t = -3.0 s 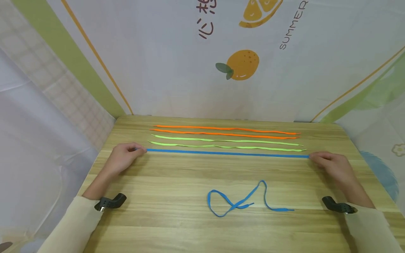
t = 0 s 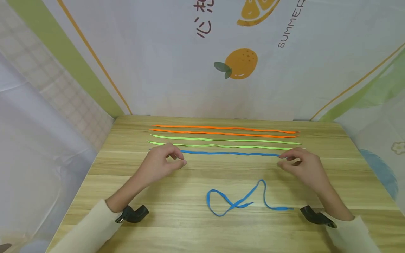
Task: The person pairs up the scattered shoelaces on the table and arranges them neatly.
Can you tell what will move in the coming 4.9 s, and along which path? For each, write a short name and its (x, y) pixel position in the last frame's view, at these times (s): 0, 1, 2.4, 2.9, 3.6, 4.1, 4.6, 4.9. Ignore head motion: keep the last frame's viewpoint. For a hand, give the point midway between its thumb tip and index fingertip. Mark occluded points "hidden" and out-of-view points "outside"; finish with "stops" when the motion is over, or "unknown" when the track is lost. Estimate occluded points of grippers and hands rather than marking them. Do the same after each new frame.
blue shoelace: (235, 204) (235, 205) (230, 183) (227, 178) (227, 169) (227, 164) (227, 161) (227, 160)
left hand: (181, 163) (206, 204) (198, 188) (186, 179) (171, 168) (162, 163) (153, 159) (149, 156)
right hand: (276, 161) (251, 192) (255, 182) (260, 180) (273, 173) (281, 168) (290, 165) (295, 164)

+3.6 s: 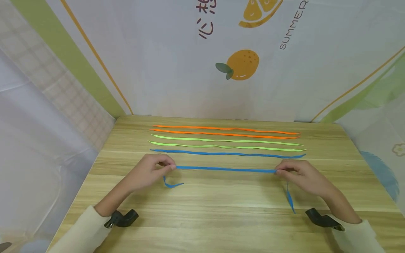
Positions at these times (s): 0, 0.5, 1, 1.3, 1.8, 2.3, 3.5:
blue shoelace: (228, 169) (228, 165) stops
left hand: (172, 168) (163, 163) (154, 159) (150, 156) (147, 155) (143, 158) (146, 158)
right hand: (274, 174) (282, 169) (291, 166) (296, 165) (303, 163) (308, 165) (303, 166)

